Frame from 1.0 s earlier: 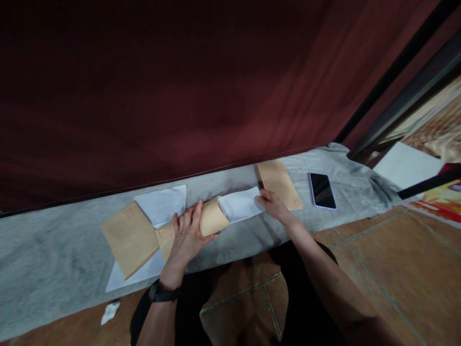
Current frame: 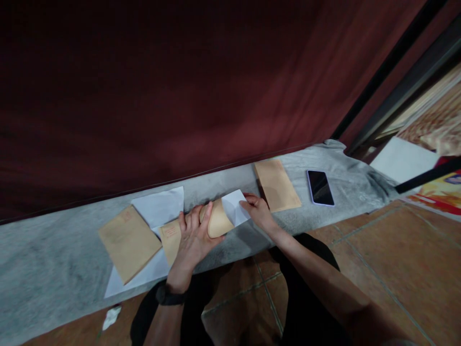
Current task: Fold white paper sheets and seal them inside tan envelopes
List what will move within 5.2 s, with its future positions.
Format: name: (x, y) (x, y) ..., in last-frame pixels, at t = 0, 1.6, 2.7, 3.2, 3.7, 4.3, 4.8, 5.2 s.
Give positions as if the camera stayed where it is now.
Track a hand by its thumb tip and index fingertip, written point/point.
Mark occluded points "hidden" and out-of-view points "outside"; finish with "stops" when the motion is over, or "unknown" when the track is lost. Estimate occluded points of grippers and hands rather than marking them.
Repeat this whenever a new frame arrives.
tan envelope: (196, 230) (210, 207) (218, 201) stops
folded white paper sheet: (235, 208) (241, 195) (223, 225) (225, 227) hidden hidden hidden hidden
left hand: (224, 233)/(210, 204) (214, 226)/(217, 228) (212, 207)/(206, 199) (218, 223)/(216, 207) (216, 230)/(223, 219) (218, 231)/(224, 221) (220, 219)/(224, 213) (226, 188)/(225, 177)
right hand: (240, 203)/(237, 206) (237, 203)/(236, 211) (236, 220)/(235, 205) (236, 225)/(229, 210) (235, 226)/(228, 219) (234, 224)/(228, 219) (233, 226)/(225, 220) (233, 225)/(226, 222)

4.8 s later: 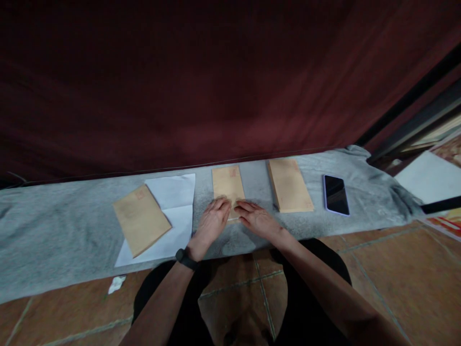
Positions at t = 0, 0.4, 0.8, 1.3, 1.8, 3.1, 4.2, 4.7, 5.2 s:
left hand: (229, 210)/(233, 205) (237, 181)/(237, 170) (239, 190)/(242, 179) (239, 208)/(243, 195) (246, 239)/(244, 219) (245, 246)/(241, 223) (223, 227)/(230, 221) (224, 220)/(228, 219) (224, 219)/(228, 219)
right hand: (241, 219)/(233, 212) (241, 218)/(234, 214) (242, 218)/(234, 213) (248, 212)/(238, 214) (236, 209)/(231, 200) (223, 210)/(216, 200) (241, 225)/(234, 214) (241, 217)/(235, 215) (241, 216)/(236, 214)

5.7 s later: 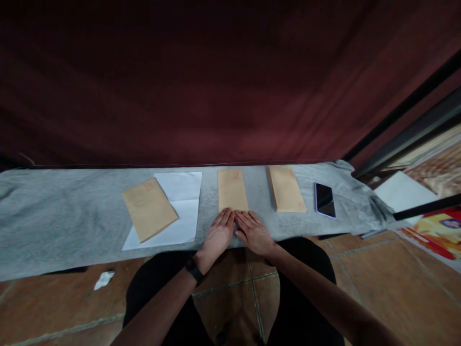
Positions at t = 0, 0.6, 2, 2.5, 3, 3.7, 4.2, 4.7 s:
left hand: (231, 225)/(235, 214) (239, 231)/(239, 215) (238, 231)/(239, 214) (238, 230)/(239, 215) (237, 230)/(238, 215) (230, 229)/(224, 212) (232, 224)/(229, 211) (228, 209)/(219, 197)
right hand: (237, 231)/(233, 216) (246, 227)/(244, 214) unknown

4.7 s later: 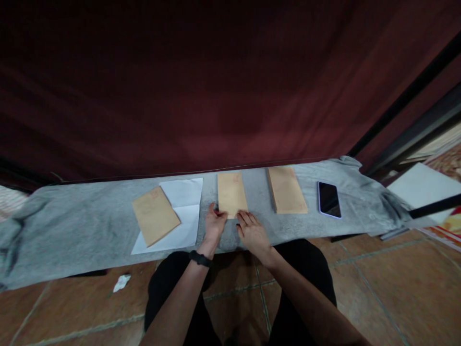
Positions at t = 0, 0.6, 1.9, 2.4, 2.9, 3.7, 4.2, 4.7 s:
tan envelope: (232, 195) (242, 194) (234, 205) stops
left hand: (227, 213)/(219, 202) (241, 214)/(233, 206) (244, 195)/(245, 186) (243, 196)/(246, 187) (243, 217)/(246, 206) (250, 253)/(243, 229) (256, 247)/(250, 225) (256, 245)/(254, 226)
right hand: (238, 226)/(236, 215) (245, 216)/(244, 221) (235, 242)/(233, 224) (235, 243)/(234, 225) (240, 238)/(236, 227) (246, 228)/(240, 223) (240, 200)/(240, 189) (239, 193)/(239, 183)

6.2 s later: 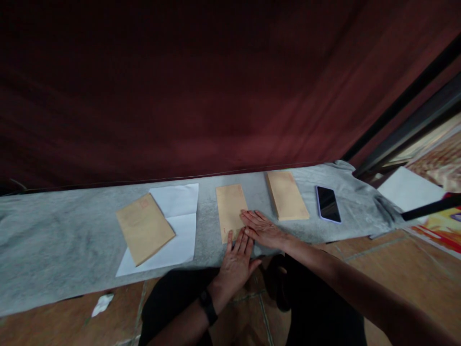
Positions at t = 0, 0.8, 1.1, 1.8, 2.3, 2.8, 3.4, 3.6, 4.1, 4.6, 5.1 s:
left hand: (260, 260)/(254, 237) (247, 218)/(246, 203) (249, 208)/(243, 195) (246, 222)/(247, 209) (232, 238)/(230, 222) (243, 258)/(241, 239) (240, 258)/(241, 236) (240, 258)/(241, 236) (234, 257)/(241, 235) (240, 259)/(241, 238) (240, 259)/(243, 235)
right hand: (246, 232)/(240, 217) (249, 260)/(244, 236) (250, 259)/(245, 236) (256, 255)/(246, 236) (256, 257)/(250, 235) (241, 241)/(236, 227) (240, 216)/(240, 204) (241, 216)/(240, 203) (241, 216)/(240, 203) (232, 220)/(228, 208) (232, 205)/(231, 196)

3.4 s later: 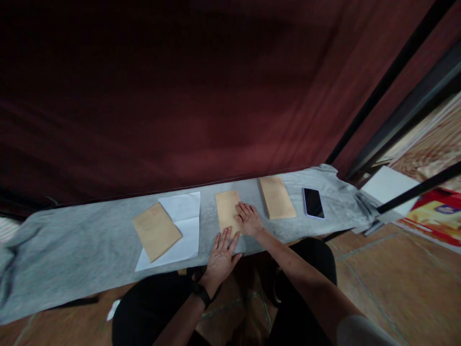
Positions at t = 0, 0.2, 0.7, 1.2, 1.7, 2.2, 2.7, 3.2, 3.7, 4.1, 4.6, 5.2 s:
left hand: (238, 253)/(238, 235) (238, 254)/(238, 235) (233, 253)/(238, 233) (238, 254)/(239, 236) (238, 254)/(239, 234) (236, 250)/(238, 235) (241, 216)/(241, 205) (239, 223)/(239, 211) (239, 253)/(237, 236) (238, 254)/(233, 238) (246, 220)/(243, 209) (238, 229)/(238, 216)
right hand: (237, 218)/(237, 207) (238, 217)/(237, 207) (238, 217)/(237, 207) (230, 221)/(227, 211) (230, 209)/(229, 202) (238, 232)/(237, 218) (243, 240)/(240, 228) (242, 241)/(239, 230) (251, 245)/(247, 232) (243, 246)/(240, 230) stops

